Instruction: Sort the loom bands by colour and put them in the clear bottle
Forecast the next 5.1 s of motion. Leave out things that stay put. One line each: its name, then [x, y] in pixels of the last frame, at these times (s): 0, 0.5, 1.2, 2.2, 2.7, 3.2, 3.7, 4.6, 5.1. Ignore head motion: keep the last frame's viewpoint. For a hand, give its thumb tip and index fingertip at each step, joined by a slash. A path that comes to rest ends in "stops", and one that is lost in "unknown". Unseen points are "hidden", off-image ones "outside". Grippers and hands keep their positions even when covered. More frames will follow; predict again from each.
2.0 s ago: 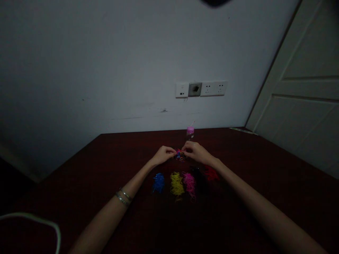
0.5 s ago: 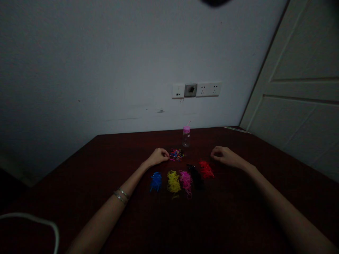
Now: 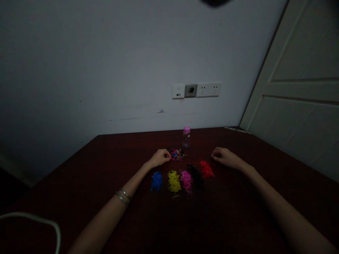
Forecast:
pink loom band: [171, 157] [184, 171] hidden hidden hidden hidden hidden hidden hidden
yellow loom band: hidden hidden hidden hidden [184, 153] [185, 148] [176, 172] hidden hidden
left hand: [169, 158]/[171, 159] [183, 172]/[185, 173] [167, 151]/[167, 152] [165, 153]/[165, 154] [165, 153]/[165, 154] [165, 153]/[165, 154] [165, 154]/[166, 154] [170, 156]/[170, 156] [169, 156]/[170, 156]
right hand: [214, 157]/[212, 158] [214, 158]/[212, 158] [206, 156]/[203, 155] [185, 155]/[185, 156] [187, 155]/[186, 156] [188, 149]/[187, 150] [179, 172]/[176, 175] [201, 149]/[199, 151] [204, 149]/[202, 151]

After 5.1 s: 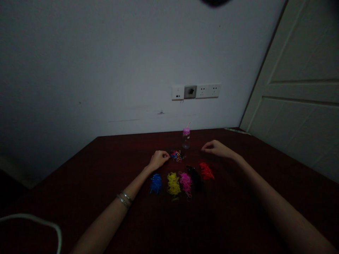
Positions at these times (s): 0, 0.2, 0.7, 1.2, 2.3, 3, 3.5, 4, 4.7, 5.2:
dark loom band: hidden [169, 155] [177, 152] [182, 157] hidden hidden hidden hidden hidden hidden
pink loom band: hidden hidden hidden hidden hidden hidden [170, 156] [171, 150] [184, 172] hidden
left hand: [169, 157]/[169, 158] [168, 155]/[169, 156] [175, 152]/[175, 153] [180, 158]/[181, 158] [169, 158]/[169, 157] [170, 157]/[169, 157] [168, 156]/[169, 156] [169, 150]/[170, 151] [182, 173]/[184, 173] [164, 154]/[165, 155]
right hand: [204, 150]/[202, 152] [203, 151]/[201, 153] [187, 156]/[184, 153] [187, 157]/[186, 158] [205, 149]/[201, 148] [203, 151]/[200, 150] [203, 152]/[200, 150] [203, 151]/[200, 150] [203, 151]/[200, 151] [194, 153]/[193, 153]

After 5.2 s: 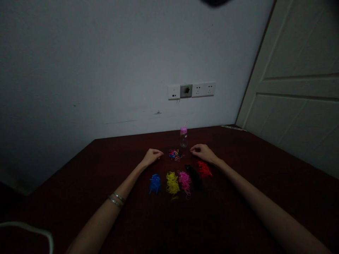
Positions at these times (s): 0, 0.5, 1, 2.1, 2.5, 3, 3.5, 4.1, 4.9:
black loom band: hidden hidden hidden [176, 153] [177, 153] [180, 154] [176, 155] [177, 155] [188, 159]
left hand: [162, 153]/[163, 155] [162, 155]/[163, 156] [162, 155]/[164, 157] [176, 155]/[176, 153] [175, 154]/[175, 154] [173, 158]/[174, 151] [175, 157]/[175, 157] [173, 157]/[174, 158] [167, 153]/[166, 153]
right hand: [192, 152]/[191, 152] [183, 158]/[183, 157] [184, 157]/[183, 157] [180, 155]/[178, 155] [180, 156]/[179, 156] [182, 155]/[181, 156] [180, 157]/[179, 157] [180, 156]/[179, 157] [190, 159]/[188, 160]

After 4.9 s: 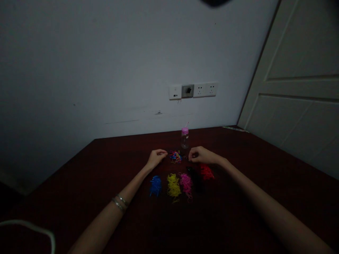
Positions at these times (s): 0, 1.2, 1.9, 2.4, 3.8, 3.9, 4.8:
yellow loom band: hidden hidden [171, 162] [171, 175] hidden hidden hidden
black loom band: hidden hidden hidden hidden [184, 154] [184, 154] [191, 160]
left hand: [168, 154]/[167, 154] [171, 162]/[172, 162] [170, 162]/[171, 164] [171, 176]/[171, 177] [158, 157]/[157, 162] stops
right hand: [192, 160]/[190, 161] [204, 149]/[202, 150] [207, 149]/[205, 150] [207, 150]/[205, 150] [188, 155]/[186, 155] [188, 155]/[186, 155] [196, 159]/[192, 162]

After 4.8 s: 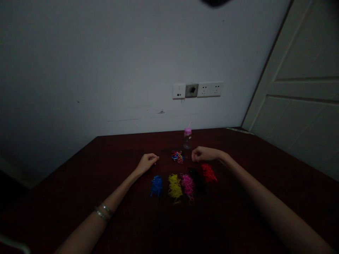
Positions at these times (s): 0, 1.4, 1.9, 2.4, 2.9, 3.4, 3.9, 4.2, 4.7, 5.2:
blue loom band: hidden hidden hidden [173, 156] [175, 149] [161, 163] [157, 174] hidden hidden hidden
left hand: [159, 157]/[158, 162] [167, 159]/[168, 157] [172, 158]/[172, 158] [172, 157]/[172, 157] [174, 149]/[174, 151] [159, 164]/[160, 166] [156, 173]/[156, 175] [156, 171]/[158, 173] [161, 155]/[161, 158] [160, 155]/[159, 159]
right hand: [198, 160]/[194, 163] [199, 162]/[196, 163] [201, 167]/[198, 168] [205, 168]/[201, 169] [204, 170]/[202, 171] [203, 172]/[200, 173] [205, 171]/[203, 174] [206, 171]/[203, 173] [190, 160]/[187, 160] [185, 160]/[183, 160]

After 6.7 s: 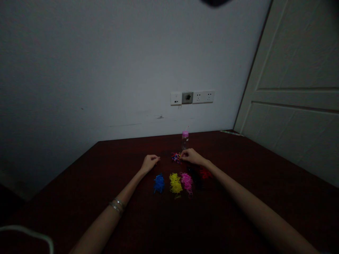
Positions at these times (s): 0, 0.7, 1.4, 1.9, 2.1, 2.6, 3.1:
yellow loom band: hidden hidden hidden [180, 156] [180, 154] [187, 144] [180, 158]
right hand: [181, 158]/[181, 159] [184, 153]/[184, 154] [183, 160]/[179, 160] [182, 159]/[181, 159] [182, 155]/[181, 156] [189, 147]/[188, 147] [183, 160]/[183, 160]

